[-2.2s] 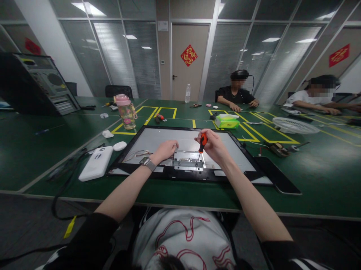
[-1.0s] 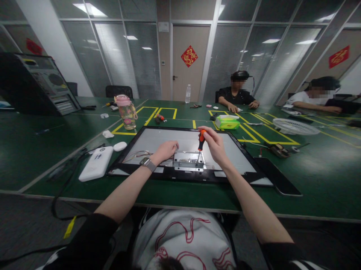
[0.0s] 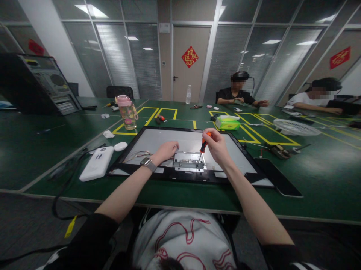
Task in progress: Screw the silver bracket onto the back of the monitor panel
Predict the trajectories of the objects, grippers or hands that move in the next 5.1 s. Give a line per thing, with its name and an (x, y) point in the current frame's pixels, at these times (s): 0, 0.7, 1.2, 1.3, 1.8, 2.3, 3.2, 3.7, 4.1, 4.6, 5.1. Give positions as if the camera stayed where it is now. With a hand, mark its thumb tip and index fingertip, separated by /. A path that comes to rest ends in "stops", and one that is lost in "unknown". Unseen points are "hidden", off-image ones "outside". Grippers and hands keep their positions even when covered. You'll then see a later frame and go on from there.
right hand: (203, 135)/(204, 135) (206, 131)/(201, 130) (205, 133)/(198, 130) (204, 133)/(197, 130) (205, 135)/(199, 132) (204, 136)/(199, 131) (206, 135)/(200, 131) (206, 132)/(202, 129) (205, 132)/(200, 129) (206, 131)/(199, 128) (204, 134)/(204, 133)

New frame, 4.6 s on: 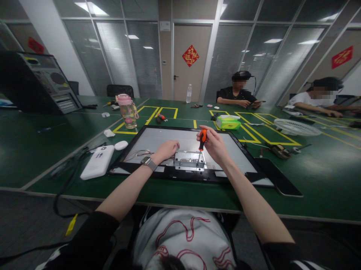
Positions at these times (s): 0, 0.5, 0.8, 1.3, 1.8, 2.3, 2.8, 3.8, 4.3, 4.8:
orange and black screwdriver: (201, 146) (204, 147) (202, 148) (202, 148) (192, 147) stops
right hand: (207, 130)/(199, 128) (205, 133)/(204, 133) (202, 135)/(202, 132) (204, 139)/(202, 131) (197, 140)/(197, 131) (194, 141)/(191, 133) (199, 136)/(195, 132) (201, 133)/(195, 130) (198, 137)/(191, 129) (196, 138)/(194, 134)

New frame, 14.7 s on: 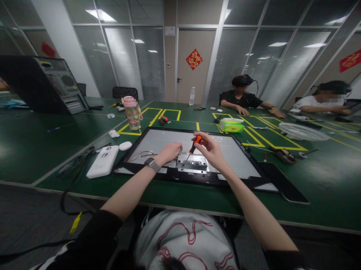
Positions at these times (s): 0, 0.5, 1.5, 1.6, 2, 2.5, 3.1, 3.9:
orange and black screwdriver: (192, 149) (192, 149) (192, 151) (192, 151) (192, 150) (192, 149) (204, 147) (205, 149)
right hand: (196, 144)/(193, 135) (196, 145)/(193, 135) (196, 145)/(193, 137) (196, 145)/(194, 135) (195, 145)/(193, 135) (196, 143)/(194, 133) (206, 139)/(208, 128) (205, 141)/(204, 133)

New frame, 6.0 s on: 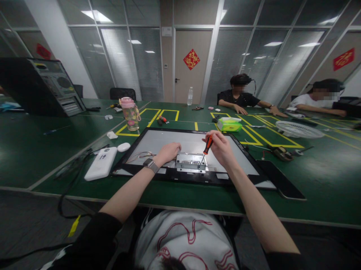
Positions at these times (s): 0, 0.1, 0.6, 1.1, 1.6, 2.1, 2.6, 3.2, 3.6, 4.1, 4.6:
right hand: (212, 134)/(208, 135) (210, 136)/(209, 135) (212, 137)/(207, 134) (204, 142)/(206, 134) (208, 138)/(206, 135) (212, 135)/(204, 133) (211, 136)/(205, 130) (210, 136)/(205, 132) (211, 136)/(204, 132) (211, 135)/(204, 131) (208, 137)/(205, 134)

